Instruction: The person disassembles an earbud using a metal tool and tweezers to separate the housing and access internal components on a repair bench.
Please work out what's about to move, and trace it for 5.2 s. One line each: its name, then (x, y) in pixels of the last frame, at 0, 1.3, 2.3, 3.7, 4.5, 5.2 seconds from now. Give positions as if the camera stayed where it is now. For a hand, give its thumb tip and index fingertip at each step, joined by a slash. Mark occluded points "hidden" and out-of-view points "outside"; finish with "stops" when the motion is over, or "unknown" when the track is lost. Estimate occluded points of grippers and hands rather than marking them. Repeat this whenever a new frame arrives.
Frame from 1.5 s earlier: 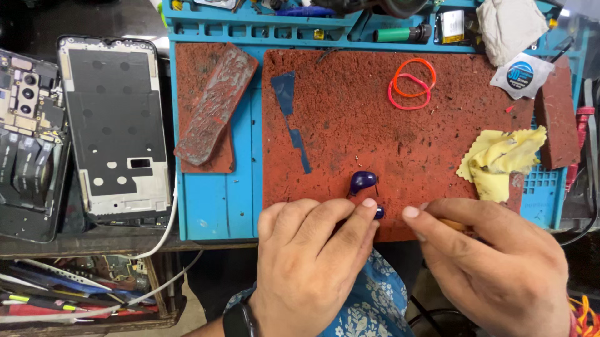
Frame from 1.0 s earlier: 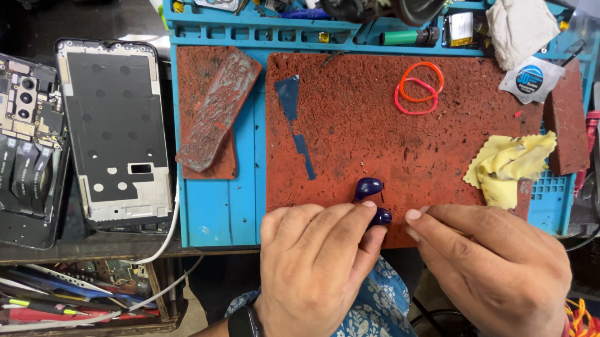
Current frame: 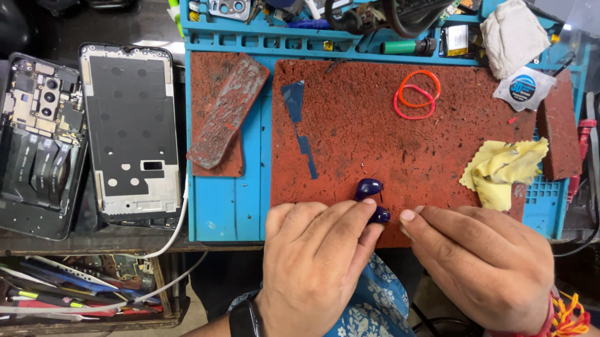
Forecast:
dark blue earbud: (381, 214) (377, 210) (381, 208) (377, 207) (365, 208) (363, 213)
left hand: (377, 228)/(367, 199) (368, 238)/(375, 219) (373, 244)/(385, 216) (393, 240)/(394, 205) (359, 225)/(356, 194) (360, 230)/(360, 204)
right hand: (420, 241)/(410, 215) (408, 231)/(410, 214) (415, 224)/(418, 212) (416, 227)/(413, 209) (398, 230)/(389, 208) (402, 233)/(388, 212)

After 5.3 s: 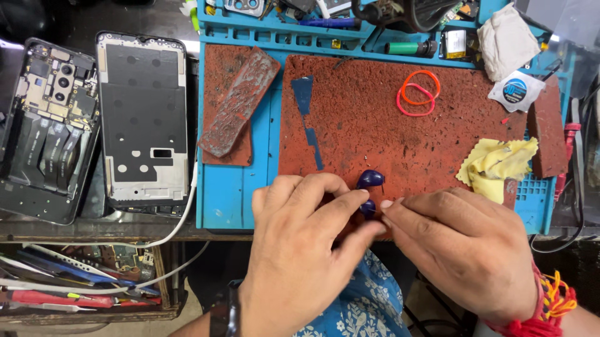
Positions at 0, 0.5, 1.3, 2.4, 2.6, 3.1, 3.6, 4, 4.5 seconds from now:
left hand: (375, 230)/(365, 198) (371, 226)/(366, 195) (368, 226)/(366, 194) (370, 235)/(358, 182) (370, 231)/(359, 197) (367, 227)/(350, 195) stops
right hand: (396, 233)/(388, 209) (399, 225)/(393, 206) (392, 228)/(386, 203) (392, 234)/(384, 209) (388, 228)/(383, 209) (394, 222)/(387, 202) (390, 218)/(385, 201) (392, 219)/(385, 201) (392, 226)/(383, 208)

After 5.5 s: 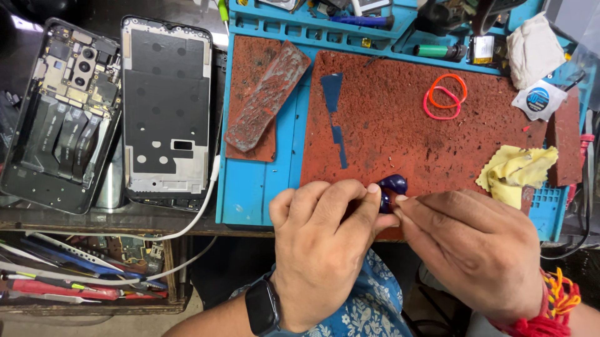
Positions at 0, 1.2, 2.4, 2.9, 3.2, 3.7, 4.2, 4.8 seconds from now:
orange utility knife: hidden (453, 214) (403, 206) (530, 243) (534, 247) (540, 252) (543, 252) (546, 253)
right hand: (409, 220)/(406, 204) (427, 214)/(434, 187) (409, 223)/(410, 200) (410, 226)/(407, 196) (407, 229)/(406, 196) (409, 228)/(409, 196) (408, 223)/(419, 217) (411, 225)/(416, 205)

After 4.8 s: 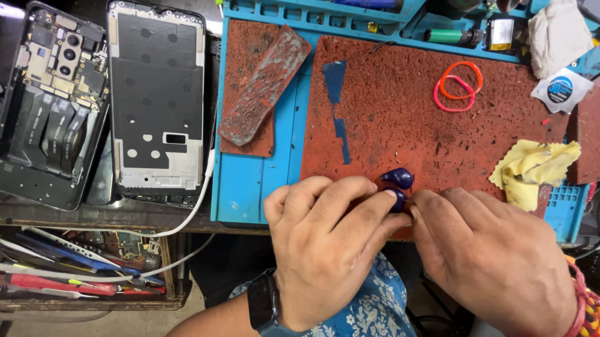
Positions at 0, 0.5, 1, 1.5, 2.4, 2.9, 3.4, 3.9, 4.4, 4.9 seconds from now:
orange utility knife: (568, 259) (554, 253) (576, 257) hidden hidden hidden hidden hidden hidden (563, 246)
left hand: (404, 221)/(390, 192) (396, 221)/(385, 198) (398, 220)/(385, 199) (396, 219)/(385, 201) (395, 219)/(388, 198) (383, 230)/(391, 202) (398, 220)/(383, 206) (399, 220)/(386, 191) (399, 218)/(387, 188) (396, 218)/(385, 196)
right hand: (419, 225)/(424, 204) (415, 221)/(417, 196) (417, 226)/(420, 206) (416, 224)/(430, 220) (415, 225)/(421, 213) (415, 226)/(426, 219) (411, 226)/(418, 213) (420, 221)/(428, 208) (418, 222)/(423, 204) (416, 225)/(417, 199)

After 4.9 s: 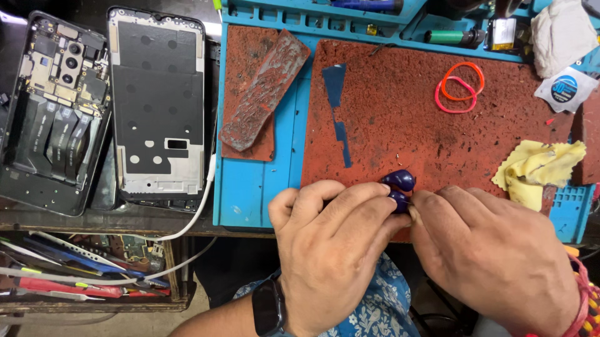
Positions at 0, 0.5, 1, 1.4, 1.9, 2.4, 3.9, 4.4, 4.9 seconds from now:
dark blue earbud: (398, 201) (398, 199) (396, 199) (399, 203) (402, 209) (405, 217) outside (406, 269) (408, 244)
orange utility knife: (571, 252) (571, 248) (572, 252) (574, 264) (570, 290) (491, 201) (529, 232) (529, 232) (488, 200)
left hand: (400, 223)/(389, 201) (396, 224)/(395, 203) (396, 225)/(393, 201) (401, 227)/(395, 199) (406, 232)/(400, 202) (410, 227)/(404, 206) outside (390, 281)/(407, 252) (405, 266)/(405, 232)
right hand: (421, 229)/(422, 203) (418, 234)/(418, 207) (419, 236)/(418, 208) (418, 226)/(429, 223) (420, 227)/(423, 209) (466, 197)/(489, 157) (405, 323)/outside (406, 269)/(470, 302) (461, 192)/(473, 165)

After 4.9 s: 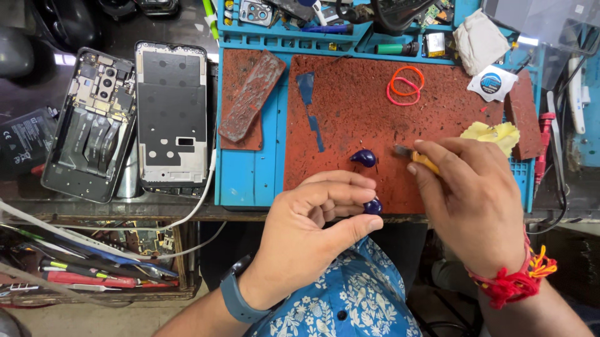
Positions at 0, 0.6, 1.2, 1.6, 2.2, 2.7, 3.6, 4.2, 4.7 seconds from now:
dark blue earbud: (372, 206) (371, 194) (368, 193) (368, 194) (368, 193) (369, 196) (365, 190) stops
orange utility knife: (429, 165) (408, 183) (386, 202) (384, 201) (383, 200) (383, 202) (378, 200) stops
left hand: (372, 224)/(369, 197) (367, 209)/(370, 179) (366, 208)/(367, 179) (364, 210)/(364, 182) (365, 208)/(362, 181) (366, 214)/(365, 185) (361, 197)/(367, 178) (362, 197)/(370, 177) (359, 193)/(366, 173)
right hand: (415, 168)/(419, 143) (397, 213)/(399, 194) (390, 204)/(395, 190) (387, 204)/(393, 192) (387, 201)/(393, 190) (388, 204)/(390, 195) (383, 201)/(388, 194) (381, 199)/(385, 193) (379, 200)/(380, 192)

